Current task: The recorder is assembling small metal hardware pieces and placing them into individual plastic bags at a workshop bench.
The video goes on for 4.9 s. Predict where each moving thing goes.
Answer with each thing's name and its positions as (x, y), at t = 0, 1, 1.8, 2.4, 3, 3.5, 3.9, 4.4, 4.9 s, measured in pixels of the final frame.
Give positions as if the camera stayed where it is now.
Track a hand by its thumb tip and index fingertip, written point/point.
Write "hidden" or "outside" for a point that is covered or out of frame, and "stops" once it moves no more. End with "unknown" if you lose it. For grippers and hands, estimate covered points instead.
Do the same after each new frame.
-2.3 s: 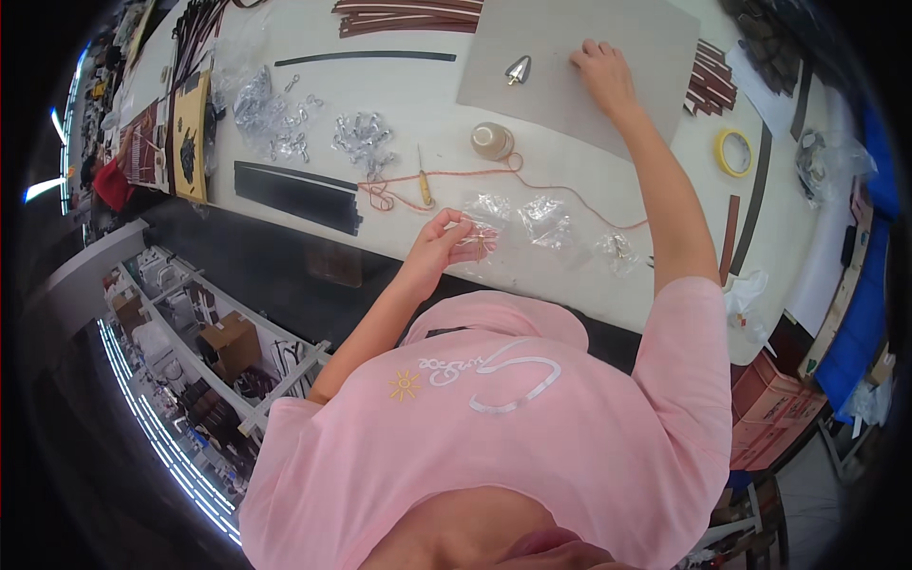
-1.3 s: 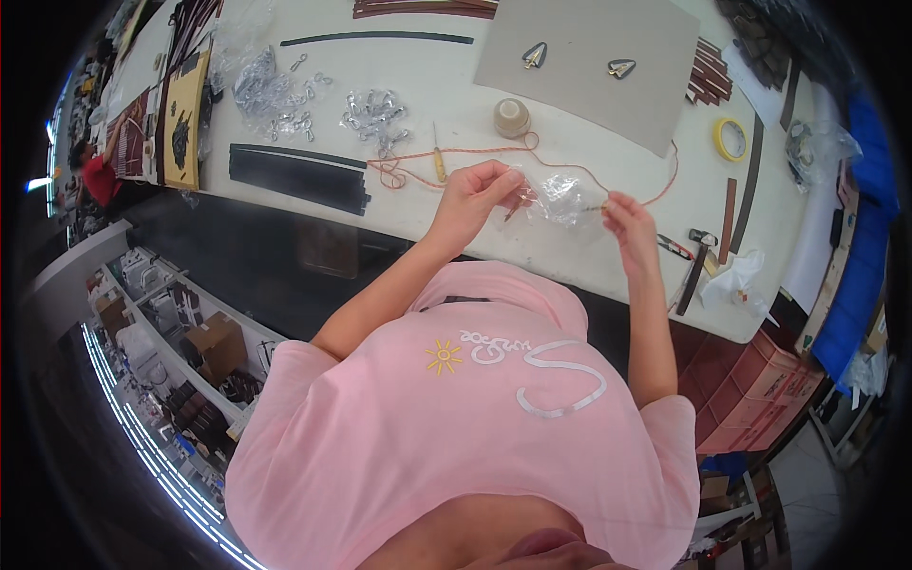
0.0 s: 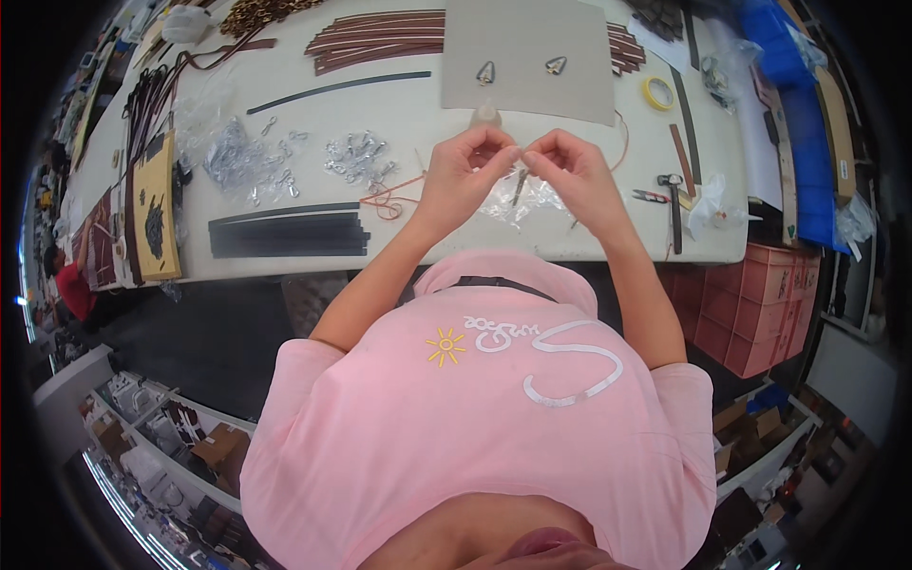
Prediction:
small clear zip bag: (513, 174) (533, 179) (526, 162) (509, 156) (533, 161) (552, 177) (548, 163) (558, 142) (549, 148)
gold-capped cord tip: (520, 182) hidden (593, 217) (526, 161) (540, 165) (553, 169) (565, 172) (584, 129) (551, 130)
left hand: (514, 152)/(514, 152) (530, 183)/(525, 160) (532, 166)/(527, 162) (499, 153)/(492, 146) (534, 157)/(528, 161) (550, 168)/(546, 166) (538, 146)/(536, 149) (524, 154)/(533, 149) (520, 167)/(525, 150)
right hand: (527, 157)/(528, 160) (572, 212)/(580, 213) (604, 214)/(594, 211) (537, 174)/(526, 170) (551, 176)/(546, 178) (566, 177)/(556, 171) (587, 167)/(577, 153) (608, 123)/(603, 92) (566, 124)/(558, 96)

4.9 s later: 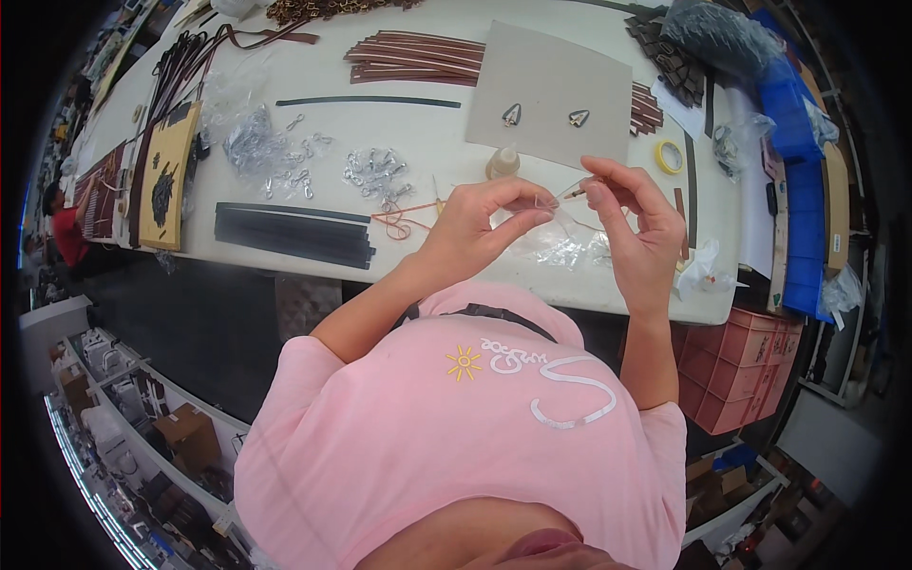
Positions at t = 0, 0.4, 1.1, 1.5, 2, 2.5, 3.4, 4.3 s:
small clear zip bag: (570, 208) (559, 205) (543, 190) (553, 182) (547, 178) (551, 157) (559, 175) (537, 275)
gold-capped cord tip: (576, 194) (561, 192) (556, 166) (568, 166) (557, 168) (560, 158) (571, 174) (544, 270)
left hand: (541, 220)/(546, 205) (548, 209)/(554, 200) (525, 168)/(534, 157) (532, 165)/(536, 158) (537, 148)/(544, 146) (537, 125)/(540, 118) (558, 142)/(553, 138) (546, 251)/(541, 249)
right hand: (590, 191)/(588, 164) (576, 195)/(563, 165) (573, 179)/(580, 180) (578, 180)/(583, 182) (579, 178)/(571, 151) (579, 160)/(575, 139) (580, 146)/(579, 143) (554, 252)/(554, 251)

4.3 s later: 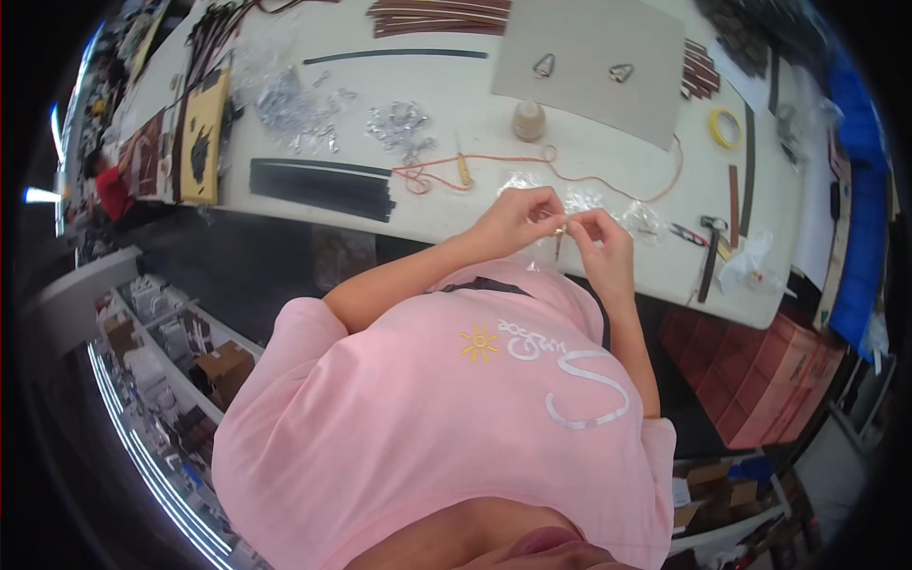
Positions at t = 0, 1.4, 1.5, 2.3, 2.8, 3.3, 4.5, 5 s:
small clear zip bag: (550, 247) (621, 255) (638, 255) (638, 228) (677, 244) (637, 127) (630, 123) (630, 123)
gold-capped cord tip: (559, 242) (625, 256) (644, 253) hidden hidden hidden hidden hidden
small clear bag of gold hardware: (641, 221) (641, 221) (641, 221) (638, 220) (676, 239) (642, 126) (635, 124) (635, 124)
empty clear plastic bag: (581, 202) (581, 202) (581, 202) (581, 202) (581, 202) (581, 202) (598, 217) (598, 230)
empty clear plastic bag: (517, 184) (517, 184) (517, 184) (517, 184) (517, 184) (517, 184) (534, 199) (541, 200)
left hand: (562, 222)/(557, 219) (536, 212)/(531, 212) (516, 211)/(512, 210) (541, 224)/(538, 218) (530, 238)/(529, 234) (531, 233)/(529, 230) (510, 207)/(507, 195) (527, 210)/(535, 198)
right hand: (572, 224)/(574, 223) (638, 246)/(634, 248) (657, 249)/(653, 249) (646, 233)/(653, 235) (679, 245)/(681, 236) (666, 130)/(665, 126) (610, 230)/(618, 230) (610, 249)/(610, 233)

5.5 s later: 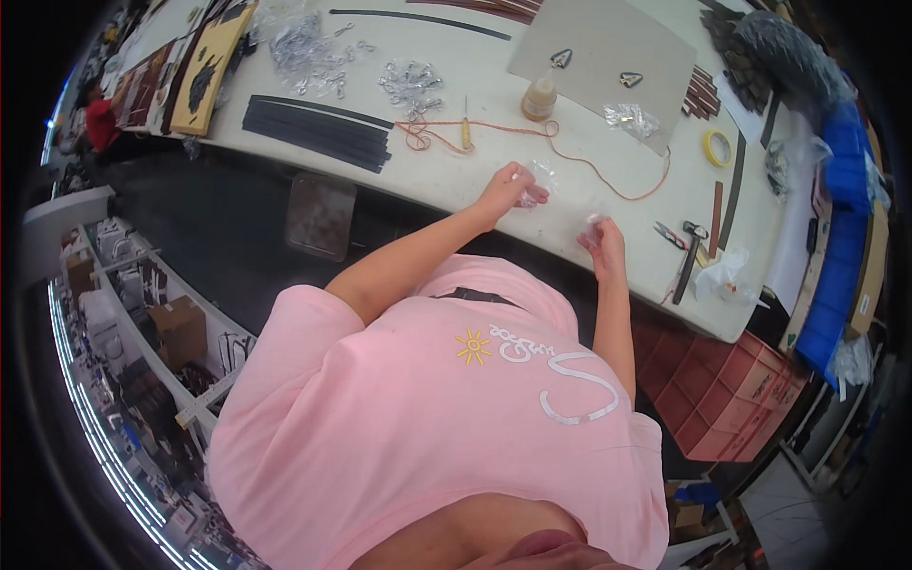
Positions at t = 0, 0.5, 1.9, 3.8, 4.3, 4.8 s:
empty clear plastic bag: (593, 225) (504, 195) (451, 42) (444, 47) stops
empty clear plastic bag: (536, 182) (446, 212) hidden hidden hidden hidden
left hand: (533, 178)/(532, 178) (442, 192)/(450, 188) (282, 106)/(277, 91) (299, 58)/(298, 52) (292, 62)/(294, 59) (289, 63)/(286, 55)
right hand: (597, 224)/(592, 219) (520, 165)/(525, 187) (485, 56)/(507, 45) (354, 192)/(362, 184) (323, 84)/(327, 76) (323, 74)/(320, 68)

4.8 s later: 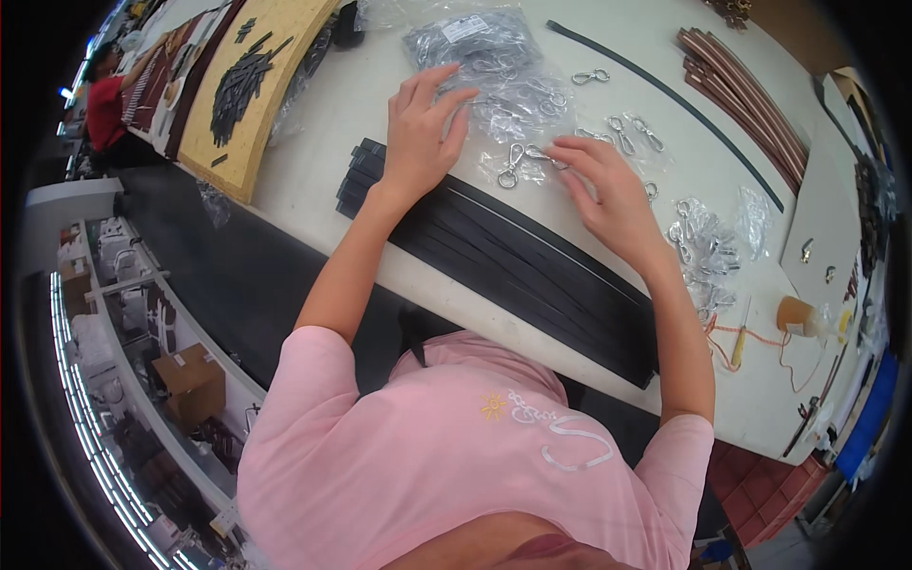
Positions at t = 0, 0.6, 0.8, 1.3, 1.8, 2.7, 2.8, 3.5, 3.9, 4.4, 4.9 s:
large clear bag of snap hooks: (477, 57) (481, 60) (473, 59) (476, 56) (481, 67) (489, 60) (497, 57) (479, 52) stops
snap hooks in clear plastic sleeves: (530, 160) (561, 179) (574, 178) (560, 188) (545, 199) (545, 199) (545, 199) (545, 199) (545, 199) (548, 187) (554, 169)
left hand: (473, 111)/(472, 91) (481, 96)/(471, 96) (483, 113)/(472, 115) (477, 105)/(466, 108) (464, 117)/(457, 118) (461, 87)/(454, 38) (460, 74)/(451, 25) (456, 123)/(467, 108) (460, 117)/(448, 96) (466, 107)/(467, 99) (515, 175)/(524, 130)
right hand: (567, 177)/(560, 159) (577, 161)/(570, 149) (590, 166)/(580, 151) (503, 122)/(498, 95) (565, 174)/(566, 169) (552, 118)/(542, 107) (562, 112)/(548, 100) (522, 139)/(508, 116) (517, 133)/(514, 120) (580, 171)/(579, 156) (586, 206)/(589, 179)

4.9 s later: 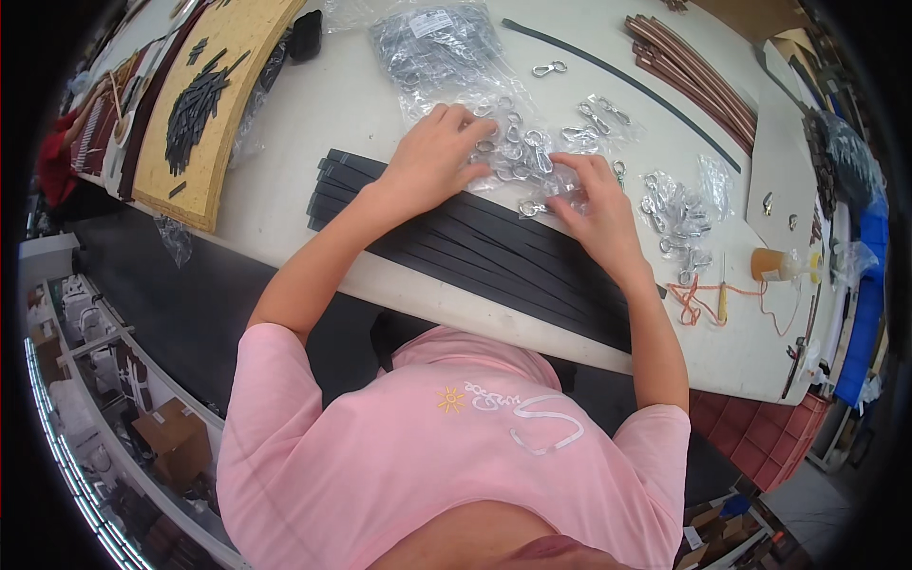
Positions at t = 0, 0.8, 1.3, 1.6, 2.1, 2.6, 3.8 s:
silver snap hook: hidden (615, 184) (615, 184) (622, 172) (624, 194) (627, 207) (616, 176)
snap hooks in clear plastic sleeves: (524, 160) (567, 162) (567, 162) (567, 162) (567, 162) (575, 175) (588, 169)
left hand: (487, 170)/(492, 125) (702, 434)/(705, 437) (527, 164)/(565, 136) (505, 162)/(538, 134) (584, 126)/(600, 121) (589, 132)/(603, 127) (595, 166)/(605, 156)
right hand: (561, 191)/(562, 164) (620, 157)/(626, 124) (636, 161)/(625, 144) (624, 187)/(632, 168) (623, 212)/(623, 192) (644, 202)/(639, 196) (627, 177)/(611, 181)

